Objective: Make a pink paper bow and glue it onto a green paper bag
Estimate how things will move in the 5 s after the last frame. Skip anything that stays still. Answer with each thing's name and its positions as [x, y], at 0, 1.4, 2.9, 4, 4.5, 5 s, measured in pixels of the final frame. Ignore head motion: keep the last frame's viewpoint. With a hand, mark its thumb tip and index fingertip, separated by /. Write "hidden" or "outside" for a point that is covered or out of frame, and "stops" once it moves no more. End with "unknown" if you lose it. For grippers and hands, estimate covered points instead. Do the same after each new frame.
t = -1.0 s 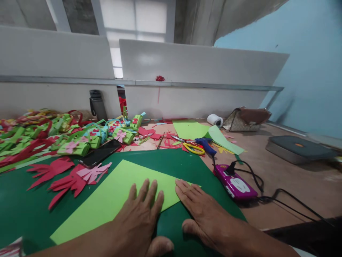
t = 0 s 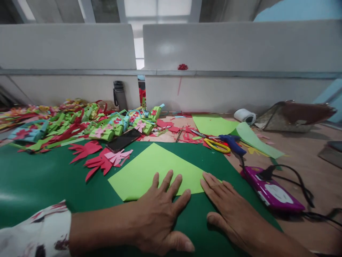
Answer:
light green paper sheet: [158, 170] [167, 167] [169, 170] [169, 166] [169, 169] [171, 170]
left hand: outside/[193, 191] [201, 239]/[195, 188] [154, 209]/[154, 189] [188, 227]/[192, 199] [149, 212]/[160, 193] [137, 212]/[143, 193]
right hand: [202, 214]/[198, 183] [199, 216]/[198, 184] [221, 206]/[227, 184] [239, 207]/[220, 195] [262, 212]/[239, 197] [272, 207]/[249, 202]

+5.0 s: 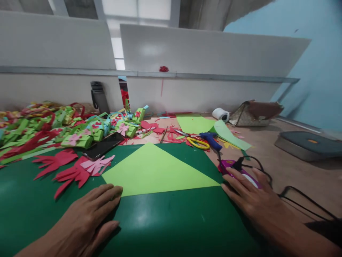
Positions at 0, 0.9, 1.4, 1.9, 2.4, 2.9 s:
light green paper sheet: [154, 171] [151, 164] [171, 131] [168, 184] [165, 189] [158, 191]
left hand: [118, 222]/[125, 201] [142, 191]/[146, 177] [142, 136]/[143, 147] [153, 162]/[152, 165] [149, 175]/[156, 172] [149, 173]/[155, 177]
right hand: [242, 194]/[225, 192] [192, 173]/[185, 170] unknown

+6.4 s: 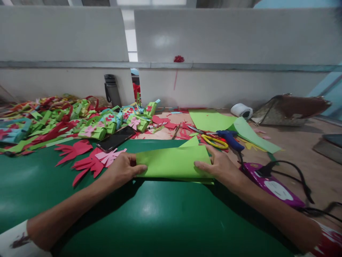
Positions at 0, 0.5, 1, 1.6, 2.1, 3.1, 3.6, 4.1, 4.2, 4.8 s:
right hand: [193, 162]/[194, 146] [197, 165]/[200, 143] [200, 169]/[203, 146] [201, 169]/[203, 146] [201, 169]/[203, 147] [202, 170]/[203, 147] [205, 175]/[203, 149] [206, 177]/[205, 149] [206, 177]/[205, 149] [207, 176]/[207, 147]

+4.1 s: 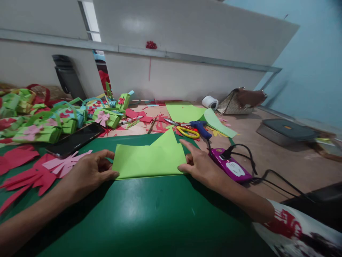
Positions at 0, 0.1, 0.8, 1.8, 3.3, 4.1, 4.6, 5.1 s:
right hand: [181, 167]/[180, 140] [181, 167]/[179, 140] [182, 165]/[181, 138] [176, 174]/[154, 172] unknown

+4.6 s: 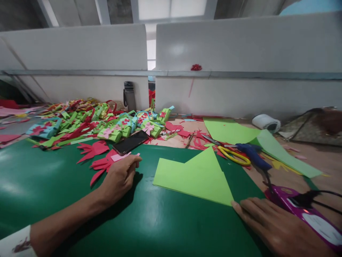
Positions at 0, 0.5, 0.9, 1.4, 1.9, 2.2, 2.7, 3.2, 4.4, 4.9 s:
light green paper sheet: [195, 177] [195, 177] [195, 177] [191, 179] [191, 179] [191, 178] [178, 175] stops
left hand: [136, 164]/[143, 162] [172, 217]/[176, 210] [165, 214]/[176, 204] [153, 191]/[165, 183] [152, 170]/[157, 174] [152, 168]/[155, 179] [152, 168]/[149, 179] [195, 226]/[204, 202] [166, 209]/[161, 192] [200, 220]/[202, 194]
right hand: [263, 223]/[233, 210] [254, 213]/[228, 202] [241, 182]/[225, 170] [221, 193]/[224, 207] [227, 191]/[219, 200] [237, 196]/[219, 194] [237, 195]/[215, 182] [229, 189]/[215, 172] [206, 196]/[203, 186] [187, 138]/[190, 134]

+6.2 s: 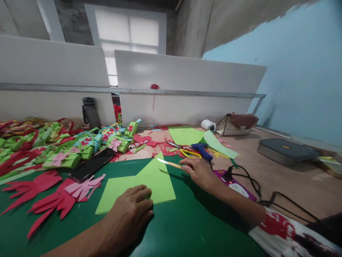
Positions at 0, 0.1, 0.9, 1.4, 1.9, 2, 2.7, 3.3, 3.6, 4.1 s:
light green paper sheet: [143, 184] [143, 184] [143, 184] [143, 184] [143, 184] [143, 184] [150, 175] stops
slim craft knife: [172, 164] [172, 164] [178, 173] [180, 174] [181, 178] [182, 182] [185, 186] [184, 186] [184, 186] [182, 190]
left hand: [152, 208]/[153, 212] [152, 206]/[153, 211] [144, 200]/[151, 205] [143, 200]/[149, 205] [146, 199]/[149, 205] [146, 199]/[149, 205] [153, 186]/[154, 191] [152, 180]/[162, 184] stops
right hand: [182, 166]/[179, 166] [182, 170]/[178, 167] [198, 178]/[186, 177] [201, 179]/[189, 177] [197, 180]/[187, 181] [195, 182]/[186, 184] [196, 185]/[187, 188] [196, 186]/[186, 188] [200, 188]/[187, 190] [199, 189]/[185, 190]

